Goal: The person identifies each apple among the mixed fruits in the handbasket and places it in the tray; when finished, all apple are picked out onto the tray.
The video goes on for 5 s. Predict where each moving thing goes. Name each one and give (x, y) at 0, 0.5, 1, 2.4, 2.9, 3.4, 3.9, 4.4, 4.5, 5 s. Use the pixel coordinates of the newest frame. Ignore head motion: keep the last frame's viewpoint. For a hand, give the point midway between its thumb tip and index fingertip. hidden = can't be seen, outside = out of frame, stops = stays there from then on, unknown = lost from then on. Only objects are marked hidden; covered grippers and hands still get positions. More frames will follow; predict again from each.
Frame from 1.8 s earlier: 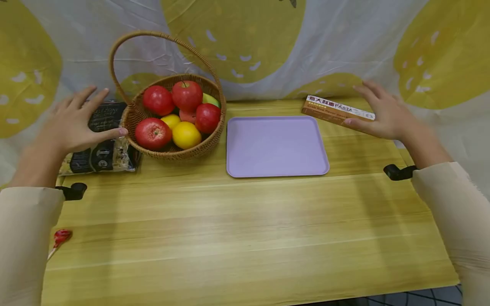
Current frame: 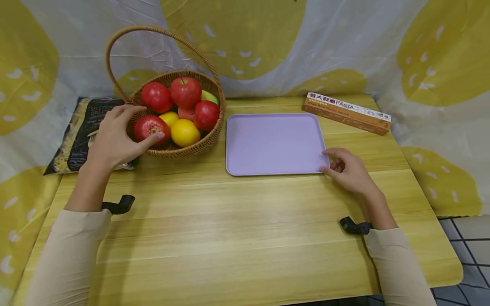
red apple: (152, 130) (152, 130) (155, 130) (168, 128) (189, 122) (224, 127) (260, 130) (259, 125) stops
left hand: (146, 121) (153, 123) (156, 127) (167, 125) (187, 119) (221, 125) (259, 128) (258, 122) (258, 121) (256, 120)

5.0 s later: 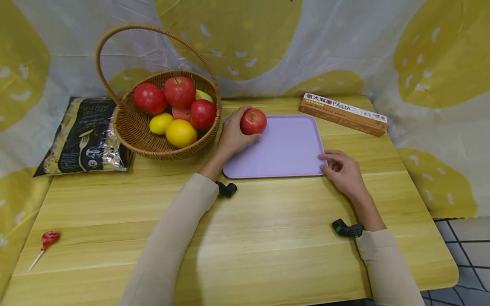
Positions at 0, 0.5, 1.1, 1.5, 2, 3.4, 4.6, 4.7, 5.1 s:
left hand: (252, 120) (250, 120) (248, 135) (238, 143) (193, 118) (170, 88) stops

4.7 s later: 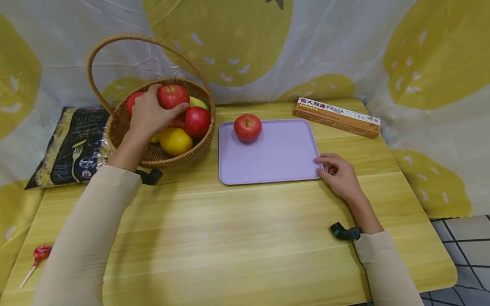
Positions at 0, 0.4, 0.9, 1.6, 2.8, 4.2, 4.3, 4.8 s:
red apple: (173, 99) (170, 100) (168, 108) (205, 120) (279, 124) stops
left hand: (166, 92) (163, 94) (163, 102) (202, 118) (277, 123) (275, 128) (274, 130) (254, 138)

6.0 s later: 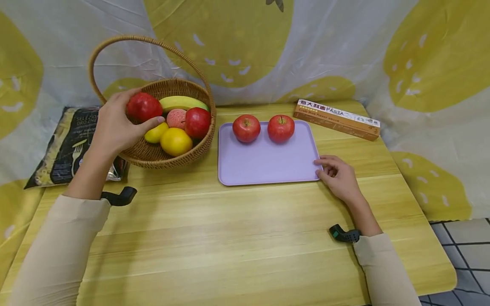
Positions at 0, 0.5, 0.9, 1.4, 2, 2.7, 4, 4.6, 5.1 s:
red apple: (144, 108) (144, 108) (144, 106) (146, 105) (148, 105) (149, 106) (208, 127) (247, 146) (248, 155)
left hand: (144, 101) (136, 100) (139, 99) (143, 99) (145, 101) (145, 100) (207, 126) (247, 145) (247, 155)

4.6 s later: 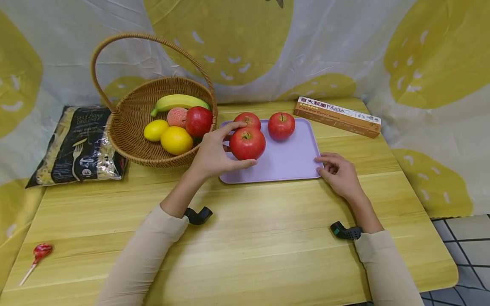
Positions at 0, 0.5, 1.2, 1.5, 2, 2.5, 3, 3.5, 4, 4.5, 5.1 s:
red apple: (247, 144) (249, 153) (251, 156) stops
left hand: (247, 143) (247, 153) (248, 157) (245, 155) (229, 148) (197, 123) (185, 111) (188, 113) (190, 117) (193, 119) (193, 121)

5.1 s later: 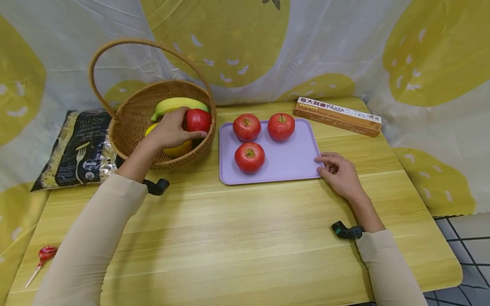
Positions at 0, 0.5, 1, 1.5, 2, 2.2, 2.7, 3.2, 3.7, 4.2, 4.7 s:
red apple: (197, 122) (190, 119) (181, 118) (184, 120) (214, 120) (236, 125) (268, 136) (290, 146) (289, 151) stops
left hand: (193, 123) (188, 117) (182, 114) (185, 116) (217, 117) (237, 122) (270, 134) (288, 143) (288, 149) (285, 150) (281, 150)

